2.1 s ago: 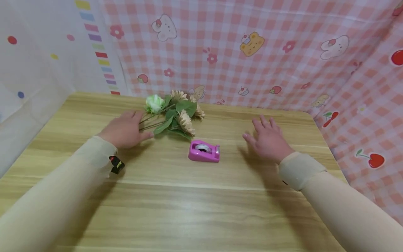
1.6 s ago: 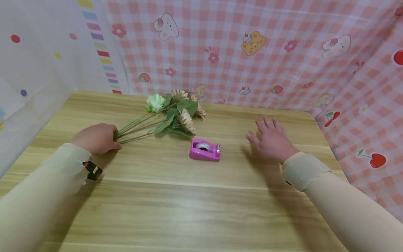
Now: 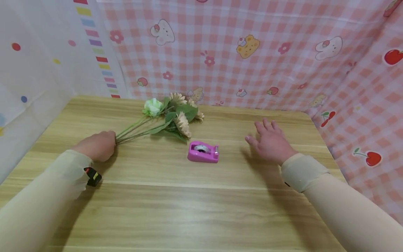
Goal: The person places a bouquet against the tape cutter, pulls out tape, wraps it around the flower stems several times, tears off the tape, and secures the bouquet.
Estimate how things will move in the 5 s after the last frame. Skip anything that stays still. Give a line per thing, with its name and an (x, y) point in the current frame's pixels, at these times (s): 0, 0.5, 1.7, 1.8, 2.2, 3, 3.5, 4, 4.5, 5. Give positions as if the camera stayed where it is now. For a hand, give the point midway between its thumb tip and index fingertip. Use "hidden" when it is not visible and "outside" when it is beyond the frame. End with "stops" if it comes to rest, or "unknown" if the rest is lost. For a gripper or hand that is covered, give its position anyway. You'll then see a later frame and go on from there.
artificial flower bouquet: (164, 118) (164, 116) (169, 116) (170, 116) (171, 116) (174, 107) (187, 88) (231, 106) (249, 120) (253, 129)
left hand: (114, 144) (122, 144) (126, 138) (126, 139) (127, 143) (134, 143) (159, 144) (203, 152) (217, 158) (221, 164)
right hand: (248, 129) (247, 130) (246, 132) (246, 133) (246, 134) (248, 136) (252, 138) (257, 142) (261, 151) (263, 163)

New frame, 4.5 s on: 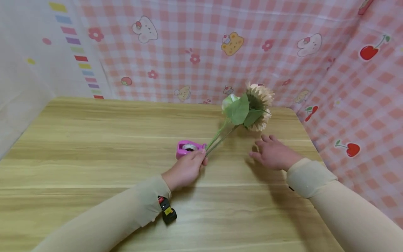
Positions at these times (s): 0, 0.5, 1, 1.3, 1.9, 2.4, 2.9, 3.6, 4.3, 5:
artificial flower bouquet: (236, 118) (240, 126) (239, 127) (240, 127) (237, 126) stops
left hand: (205, 157) (210, 162) (209, 165) stops
right hand: (249, 148) (251, 159) (227, 152) (208, 146) (199, 149) (199, 149) (199, 147) (204, 149) stops

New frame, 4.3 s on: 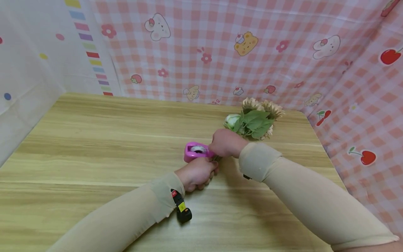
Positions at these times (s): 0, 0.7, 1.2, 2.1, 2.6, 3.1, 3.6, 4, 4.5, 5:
artificial flower bouquet: (246, 127) (245, 127) (245, 127) (244, 127) (241, 125) (235, 121) (232, 119) (231, 118) stops
left hand: (216, 167) (216, 166) (215, 166) (215, 166) (214, 165) (217, 162) (217, 162) (220, 162) (215, 157) (218, 159)

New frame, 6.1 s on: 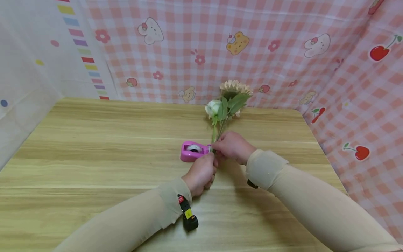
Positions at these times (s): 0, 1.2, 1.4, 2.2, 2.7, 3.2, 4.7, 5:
left hand: (214, 158) (211, 156) (212, 156) (211, 155) (212, 155) (213, 156) (201, 151) (200, 151)

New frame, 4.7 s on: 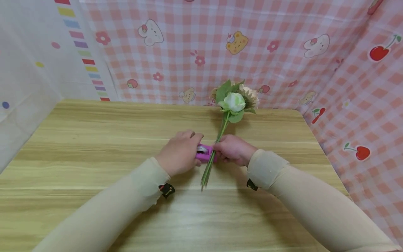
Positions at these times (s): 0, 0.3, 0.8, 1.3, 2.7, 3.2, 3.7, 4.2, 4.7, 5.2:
artificial flower bouquet: (228, 117) (229, 117) (231, 118) (232, 117) (234, 109) (239, 112) (239, 113) (242, 115) stops
right hand: (212, 150) (212, 150) (211, 148) (210, 147) (211, 145) (212, 144) (212, 142) stops

